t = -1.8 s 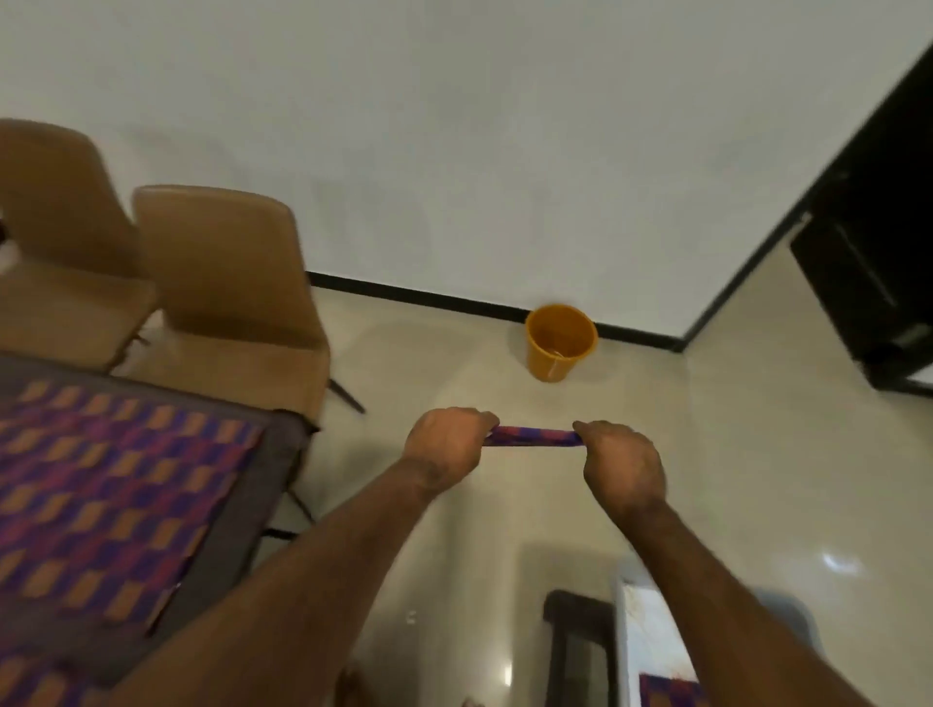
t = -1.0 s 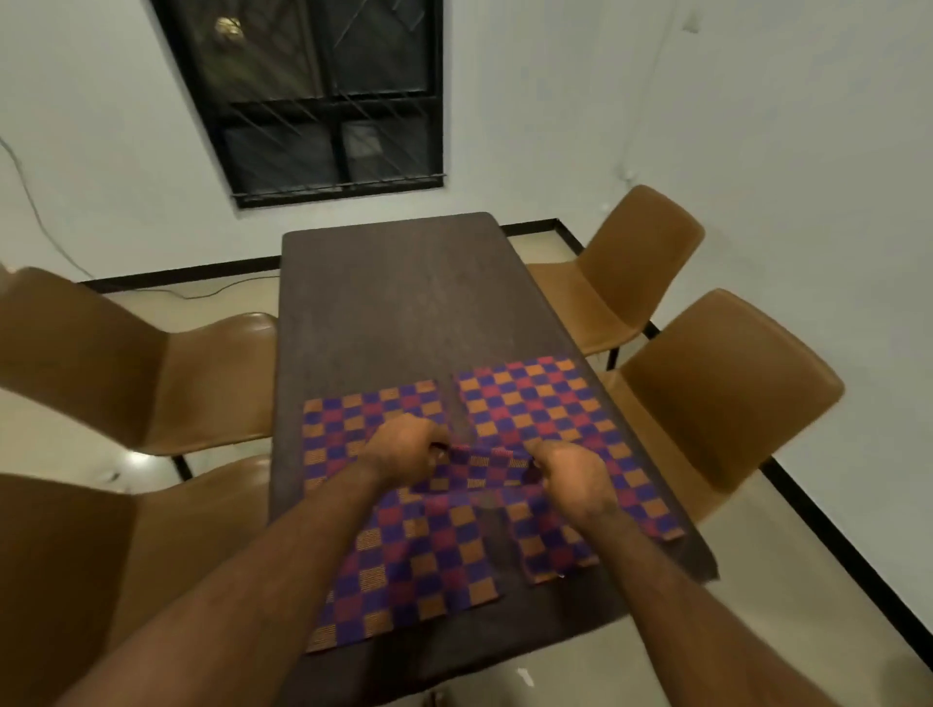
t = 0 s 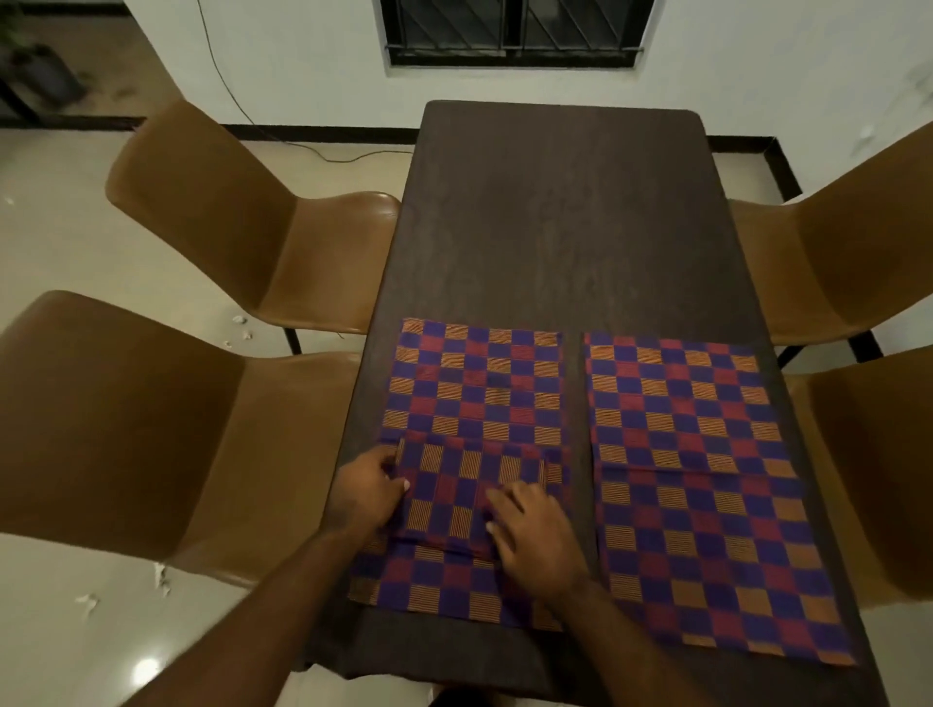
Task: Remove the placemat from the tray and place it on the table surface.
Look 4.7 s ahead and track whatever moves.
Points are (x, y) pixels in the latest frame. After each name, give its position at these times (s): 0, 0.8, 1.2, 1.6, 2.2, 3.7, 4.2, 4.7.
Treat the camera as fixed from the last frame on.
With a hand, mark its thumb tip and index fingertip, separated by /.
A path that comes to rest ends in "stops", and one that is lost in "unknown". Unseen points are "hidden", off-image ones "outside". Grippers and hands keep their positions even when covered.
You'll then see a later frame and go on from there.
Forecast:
purple and orange checkered placemat: (464, 496) (470, 466) (487, 461) (488, 470) (479, 420) (497, 418) (500, 326) outside
left hand: (405, 481)/(402, 467) (401, 408)/(416, 394) (431, 373)/(428, 372) (429, 452)/(418, 447) (403, 347)/(403, 344) (415, 323)/(414, 328) (430, 144)/(431, 149) outside
right hand: (490, 525)/(488, 494) (523, 428)/(514, 380) (529, 350)/(528, 316) (528, 368)/(535, 334) (562, 406)/(584, 382) (559, 327)/(554, 322) (574, 155)/(570, 141) outside

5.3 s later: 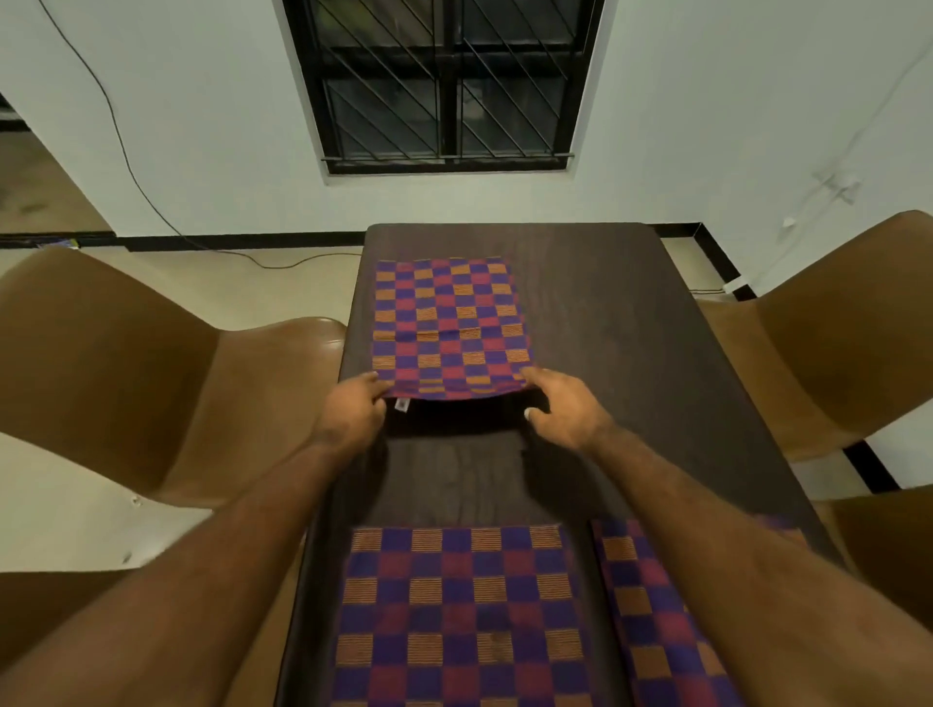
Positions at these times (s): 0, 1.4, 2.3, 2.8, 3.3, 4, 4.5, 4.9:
purple and orange checkered placemat: (449, 329) (458, 353) (467, 363) stops
left hand: (380, 401)/(390, 388) (382, 466)/(387, 430) (611, 559)/(638, 466) outside unknown
right hand: (527, 413)/(519, 372) (521, 493)/(521, 443) (766, 646)/(807, 566) outside unknown

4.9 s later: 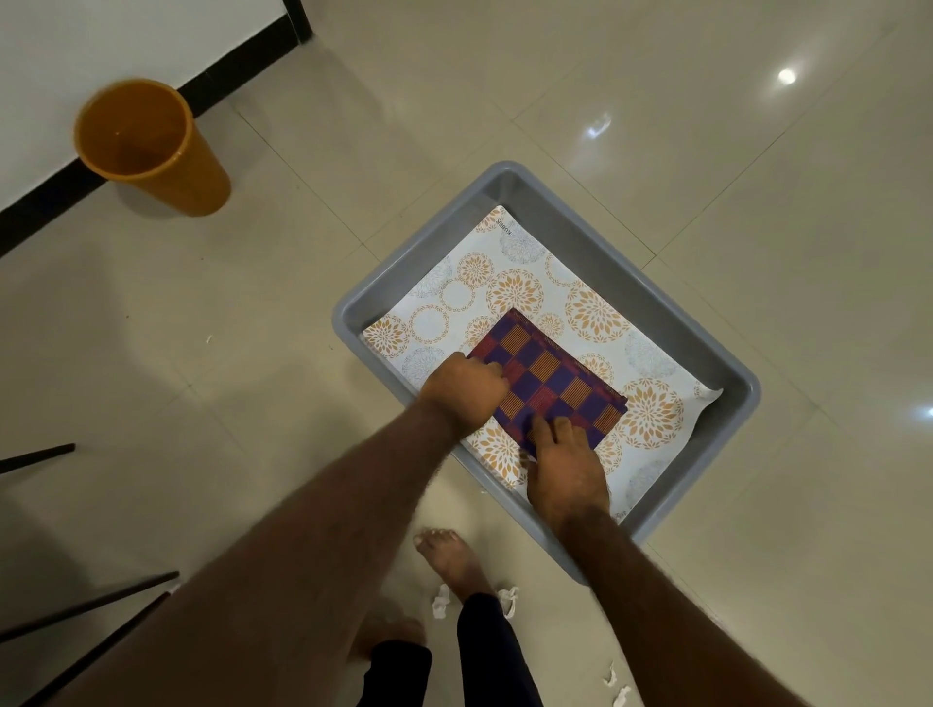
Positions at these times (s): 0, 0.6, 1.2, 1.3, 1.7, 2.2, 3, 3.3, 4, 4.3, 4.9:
purple and orange checkered placemat: (545, 383) (364, 301) outside hidden hidden hidden outside outside outside outside outside
left hand: (500, 396)/(499, 378) (257, 331)/(274, 289) unknown
right hand: (528, 458)/(541, 411) (473, 306)/(448, 284) outside unknown

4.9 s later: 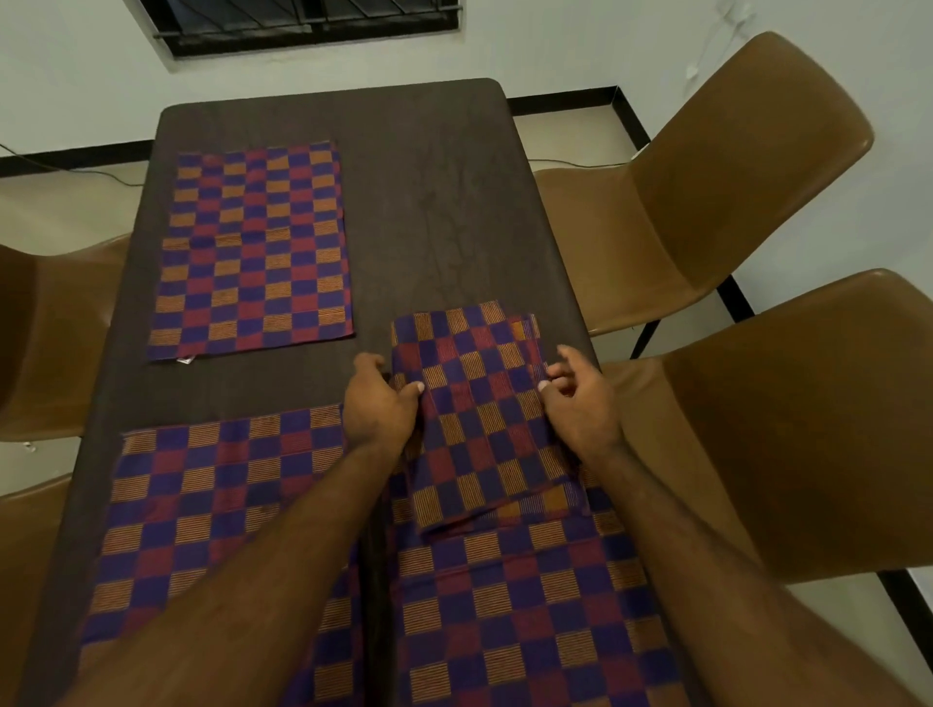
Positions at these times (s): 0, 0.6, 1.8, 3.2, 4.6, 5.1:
purple and orange checkered placemat: (481, 418) (475, 407) (504, 424) (483, 385) (447, 208) (454, 220)
left hand: (419, 381)/(383, 363) (475, 432)/(431, 422) (446, 404)/(449, 396) (391, 285)/(390, 278) (402, 290)/(410, 295) (403, 314)/(406, 313)
right hand: (545, 381)/(560, 346) (515, 370)/(543, 339) (561, 475)/(620, 439) (554, 250)/(551, 253) (552, 270)/(532, 253) (541, 305)/(535, 290)

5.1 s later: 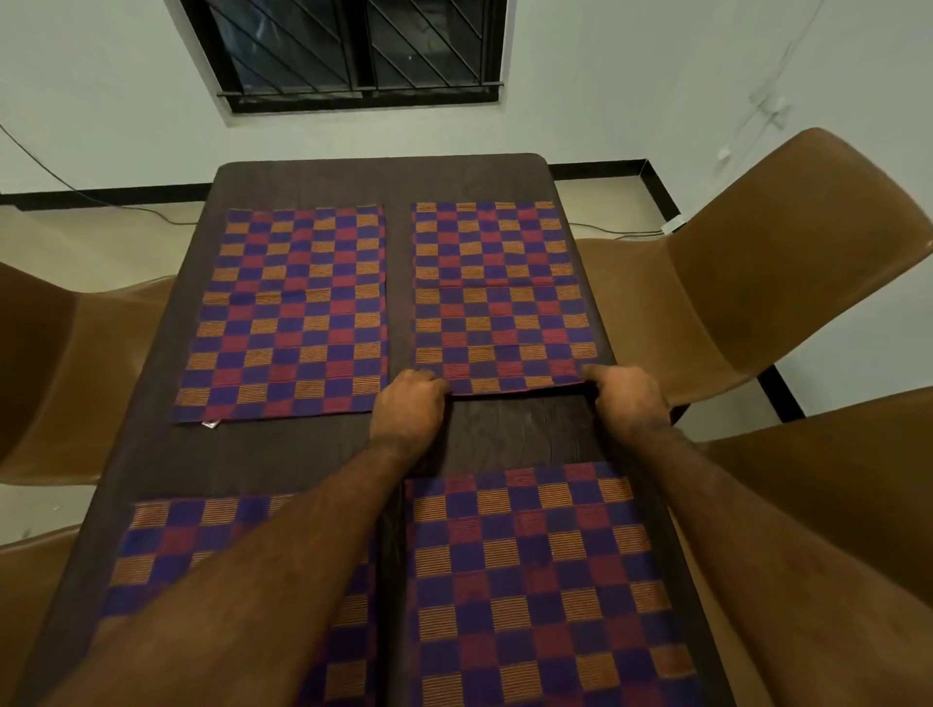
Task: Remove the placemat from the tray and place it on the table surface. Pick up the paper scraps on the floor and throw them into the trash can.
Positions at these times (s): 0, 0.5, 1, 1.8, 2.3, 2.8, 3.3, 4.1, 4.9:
left hand: (442, 391)/(444, 389) (446, 396)/(444, 394) (446, 377)/(432, 333) (397, 605)/(335, 433) outside/(174, 671) outside unknown
right hand: (590, 391)/(582, 373) (596, 396)/(583, 380) (553, 385)/(572, 329) (628, 686)/(683, 543) outside outside outside outside outside

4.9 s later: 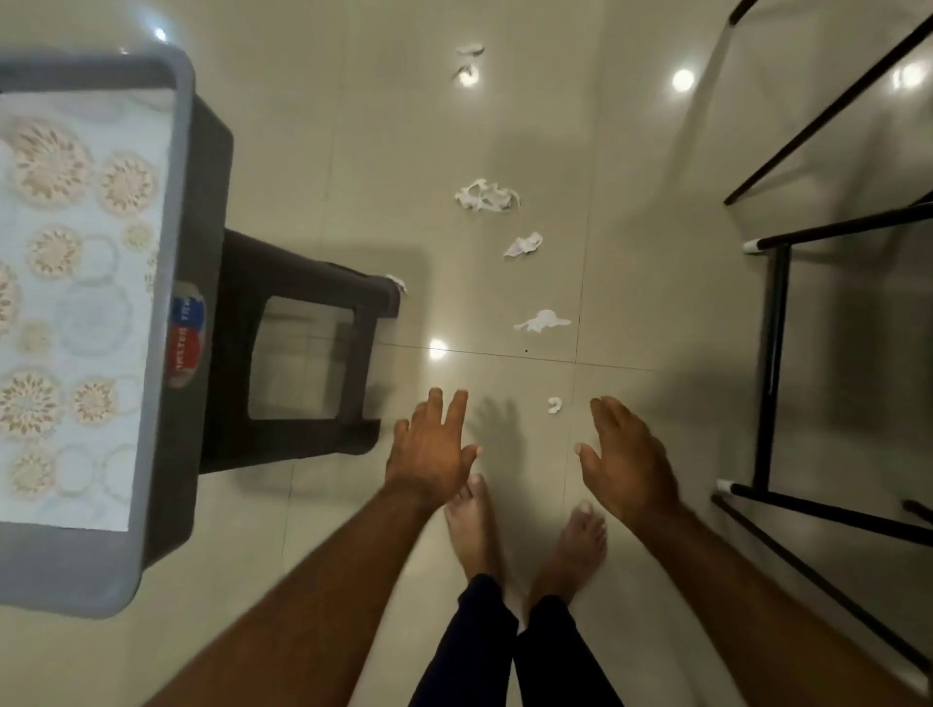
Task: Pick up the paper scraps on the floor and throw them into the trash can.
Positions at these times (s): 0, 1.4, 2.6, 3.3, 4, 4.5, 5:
small curled white paper scrap: (554, 405) (554, 405) (512, 363) (478, 350) (446, 302) (433, 311) hidden
flat white paper scrap: (542, 321) (542, 321) (542, 321) (525, 327) hidden hidden hidden
crumpled white paper scrap: (523, 245) (523, 245) (523, 245) (523, 245) (523, 245) (504, 259) hidden
left hand: (479, 439)/(457, 383) (504, 415)/(492, 376) (512, 356)/(515, 355) (464, 337)/(473, 340) (434, 286)/(434, 293) (412, 300)/(414, 304) (400, 294)/(398, 297)
right hand: (581, 444)/(598, 402) (588, 417)/(580, 415) (508, 369)/(535, 331) (526, 331)/(535, 311) (539, 270)/(528, 261) (508, 258)/(507, 251) (406, 276)/(389, 260)

